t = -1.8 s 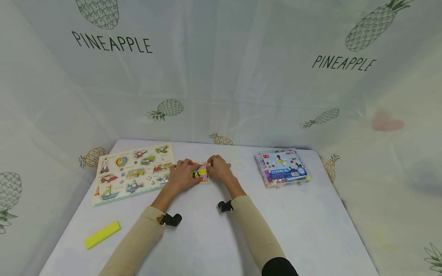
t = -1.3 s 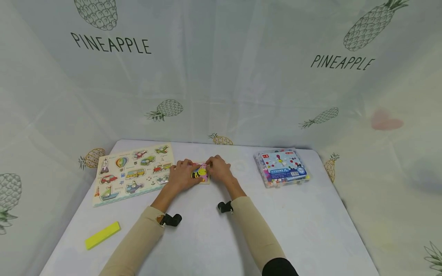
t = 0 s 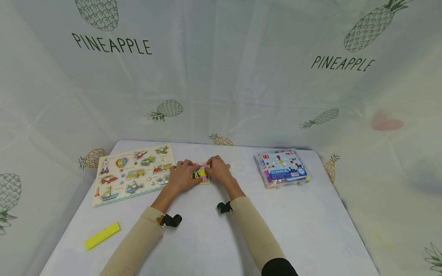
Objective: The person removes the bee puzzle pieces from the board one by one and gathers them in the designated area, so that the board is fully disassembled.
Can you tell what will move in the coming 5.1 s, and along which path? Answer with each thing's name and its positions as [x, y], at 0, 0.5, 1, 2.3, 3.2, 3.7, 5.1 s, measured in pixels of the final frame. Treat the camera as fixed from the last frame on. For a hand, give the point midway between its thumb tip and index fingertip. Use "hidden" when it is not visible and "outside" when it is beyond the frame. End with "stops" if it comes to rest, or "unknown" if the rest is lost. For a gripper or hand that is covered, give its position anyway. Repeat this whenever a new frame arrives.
pink corner puzzle piece with bee antennae: [205, 166] [206, 166] [205, 166] [212, 162] [206, 163] [204, 165] [214, 162]
right hand: [207, 168] [207, 168] [206, 167] [214, 162] [208, 162] [206, 164] [215, 161]

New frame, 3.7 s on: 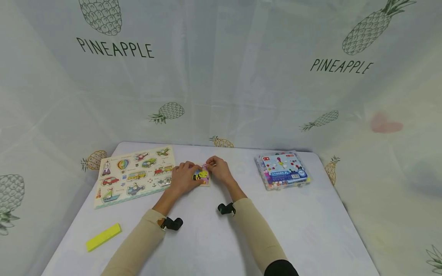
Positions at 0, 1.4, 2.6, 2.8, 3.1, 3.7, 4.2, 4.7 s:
pink corner puzzle piece with bee antennae: [205, 166] [214, 164] [240, 168] stops
right hand: [207, 166] [215, 163] [242, 168] [242, 169] [242, 168] [242, 168] [235, 167] [211, 170]

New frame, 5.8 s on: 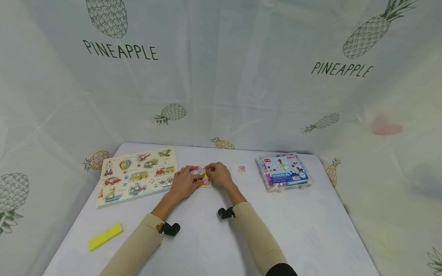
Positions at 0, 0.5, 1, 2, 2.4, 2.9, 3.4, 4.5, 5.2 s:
pink edge puzzle piece with wing tip: [200, 169] [200, 169] [200, 169] [226, 166] stops
right hand: [206, 172] [205, 171] [205, 171] [231, 167] [237, 169] [237, 170] [236, 170] [236, 170] [232, 168]

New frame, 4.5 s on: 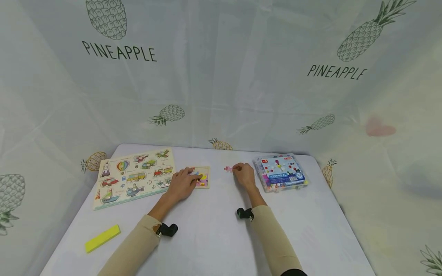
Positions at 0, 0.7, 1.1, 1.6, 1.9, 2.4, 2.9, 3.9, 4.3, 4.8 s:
left hand: [199, 180] [198, 180] [195, 180] [190, 180] stops
right hand: [234, 171] [230, 169] [213, 171] [197, 173] [195, 174] [193, 174] [193, 174] [193, 173] [193, 172] [196, 170]

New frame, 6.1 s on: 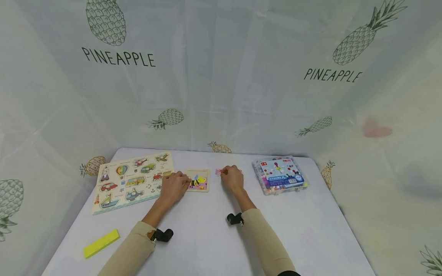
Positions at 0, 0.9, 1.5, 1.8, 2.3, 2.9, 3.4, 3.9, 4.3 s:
yellow bee face puzzle piece: [202, 180] [202, 180] [202, 180] [202, 180] [202, 180] [201, 180] [202, 181] [205, 180] [223, 177]
left hand: [190, 183] [190, 183] [193, 185] [195, 186] stops
right hand: [222, 175] [214, 176] [205, 182] [205, 182] [206, 181] [206, 180] [205, 181] [209, 178] [227, 175]

